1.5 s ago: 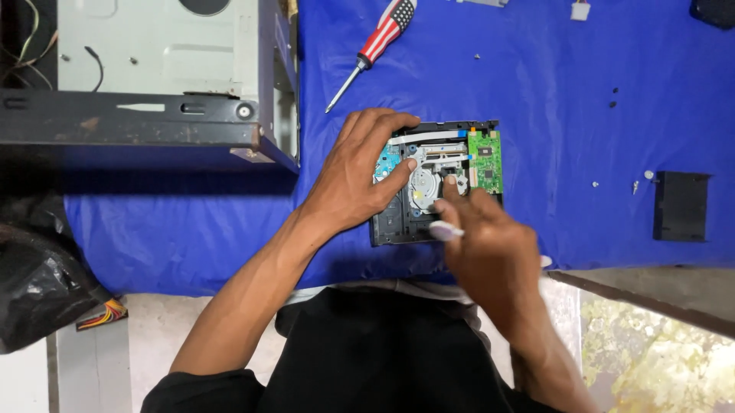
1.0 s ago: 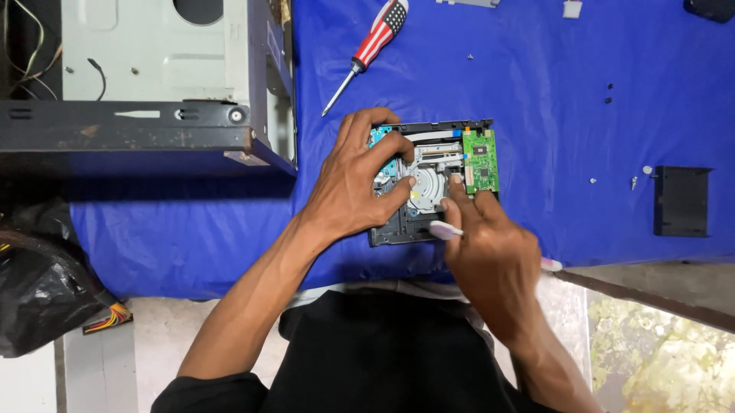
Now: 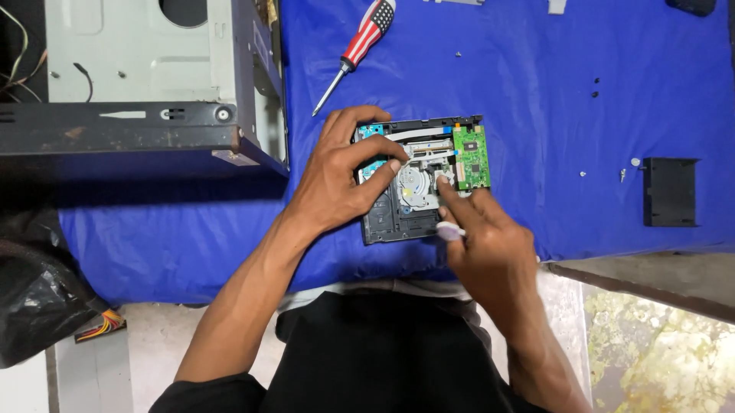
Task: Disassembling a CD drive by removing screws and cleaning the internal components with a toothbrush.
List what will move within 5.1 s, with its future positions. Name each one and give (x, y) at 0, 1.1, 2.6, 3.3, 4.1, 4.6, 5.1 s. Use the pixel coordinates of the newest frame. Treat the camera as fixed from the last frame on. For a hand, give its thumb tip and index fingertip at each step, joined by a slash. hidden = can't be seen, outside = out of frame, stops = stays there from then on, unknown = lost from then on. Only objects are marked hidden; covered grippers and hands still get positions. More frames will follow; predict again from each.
white and pink toothbrush: (459, 233) (447, 233) (521, 213) (517, 194) (516, 174) (509, 191) (524, 151)
left hand: (394, 167)/(403, 162) (400, 185)/(405, 119) (401, 175)/(403, 126) (429, 194)/(439, 189) (414, 194)/(428, 192) stops
right hand: (434, 220)/(436, 188) (427, 214)/(425, 184) (503, 219)/(500, 184) (523, 211)/(523, 177) (527, 195)/(513, 185) (531, 186)/(515, 182) (538, 164)/(530, 149)

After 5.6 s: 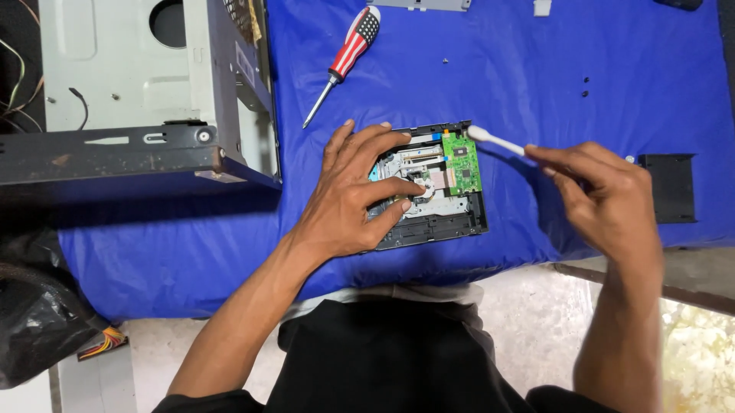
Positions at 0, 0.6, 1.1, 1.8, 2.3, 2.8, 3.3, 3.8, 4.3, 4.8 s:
white and pink toothbrush: (521, 150) (485, 136) (412, 160) (381, 210) (369, 205) (375, 189) (373, 186) (509, 141) stops
left hand: (407, 200)/(423, 195) (349, 142)/(356, 130) (333, 138)/(353, 132) (332, 138)/(350, 133) (334, 139)/(351, 134) (335, 140)/(352, 135) (333, 140)/(351, 134) (379, 150)/(372, 132) (399, 139)/(412, 124) (429, 146)/(432, 131)
right hand: (542, 176)/(529, 154) (526, 152)/(499, 134) (468, 163)/(432, 154) (390, 248)/(385, 218) (374, 248)/(373, 213) (375, 233)/(378, 195) (372, 229)/(373, 193) (505, 179)/(514, 154) (511, 170)/(511, 149) (513, 167)/(510, 147)

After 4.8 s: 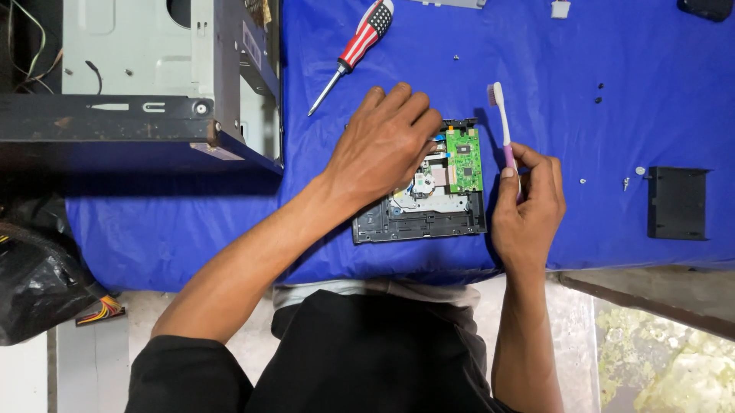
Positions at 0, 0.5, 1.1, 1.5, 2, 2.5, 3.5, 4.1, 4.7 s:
left hand: (430, 141)/(433, 126) (433, 142)/(428, 129) (428, 145)/(428, 132) (426, 135)/(422, 126) (421, 125)/(421, 122) (419, 123)/(422, 122) (418, 117)/(422, 123) (432, 134)/(425, 122) (424, 126)/(425, 122)

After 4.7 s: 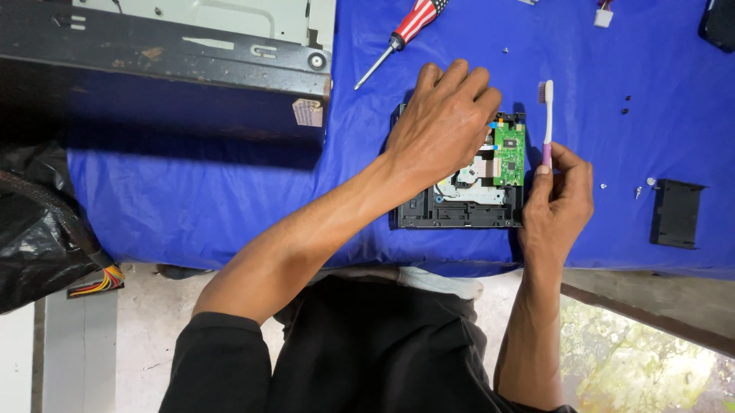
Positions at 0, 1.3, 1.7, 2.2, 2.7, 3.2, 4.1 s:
white and pink toothbrush: (548, 138) (548, 138) (548, 136) (548, 143) (558, 178) (555, 150) (559, 158)
left hand: (475, 117)/(481, 112) (468, 115)/(478, 111) (466, 109)/(475, 117) (475, 105)/(477, 94) (454, 94)/(468, 99) (451, 81)/(457, 98) (454, 82)/(457, 99)
right hand: (548, 168)/(549, 147) (548, 167)/(549, 147) (548, 167)/(549, 146) (549, 169)/(551, 150) (579, 195)/(574, 172) (571, 174)/(566, 149) (584, 174)/(569, 154)

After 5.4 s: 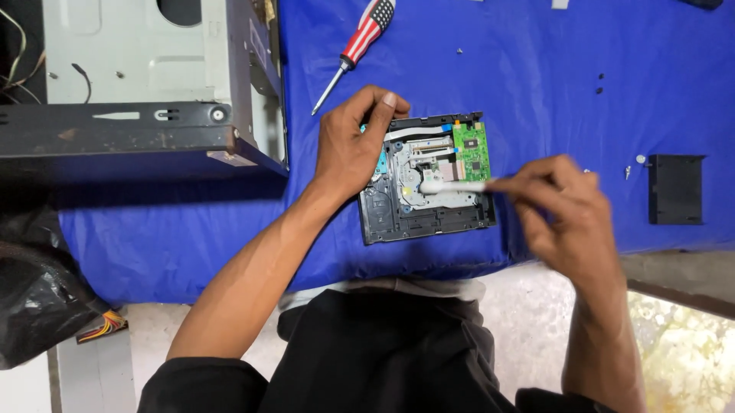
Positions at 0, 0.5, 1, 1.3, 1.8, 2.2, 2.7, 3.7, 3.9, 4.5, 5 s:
white and pink toothbrush: (482, 186) (486, 185) (472, 208) (484, 195) (529, 162) (527, 154) stops
left hand: (392, 98)/(404, 112) (393, 98)/(404, 111) (392, 99)/(404, 111) (404, 130)/(411, 109) (401, 174)/(421, 116) (412, 181)/(422, 117) (410, 192)/(428, 115) (435, 188)/(423, 119) (437, 176)/(427, 117) (438, 179)/(426, 120) (463, 176)/(429, 121)
right hand: (526, 197)/(503, 184) (519, 203)/(495, 190) (510, 216)/(485, 203) (515, 201)/(502, 192) (545, 174)/(542, 163) (542, 166)/(534, 152) stops

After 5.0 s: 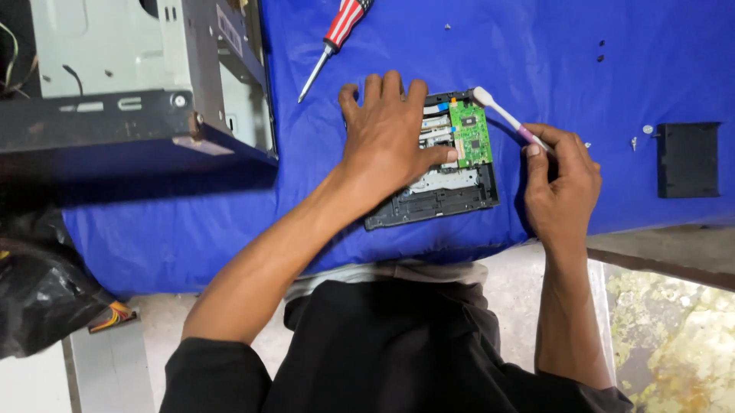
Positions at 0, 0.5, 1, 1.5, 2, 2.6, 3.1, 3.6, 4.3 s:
white and pink toothbrush: (520, 128) (510, 190) (493, 188) (488, 187) (491, 187) (494, 181) (522, 143) (525, 104) (499, 98)
left hand: (457, 155)/(419, 100) (429, 160)/(414, 103) (431, 159)/(416, 97) (431, 158)/(416, 95) (428, 158)/(415, 94) (427, 157)/(417, 92) (427, 157)/(416, 92) (432, 157)/(418, 86) (334, 99)/(356, 99)
right hand: (537, 144)/(526, 129) (535, 188)/(531, 180) (531, 194)/(513, 184) (523, 197)/(507, 187) (531, 193)/(513, 185) (530, 175)/(516, 174) (546, 146)/(535, 141) (543, 121)/(531, 113) (521, 110)/(502, 104)

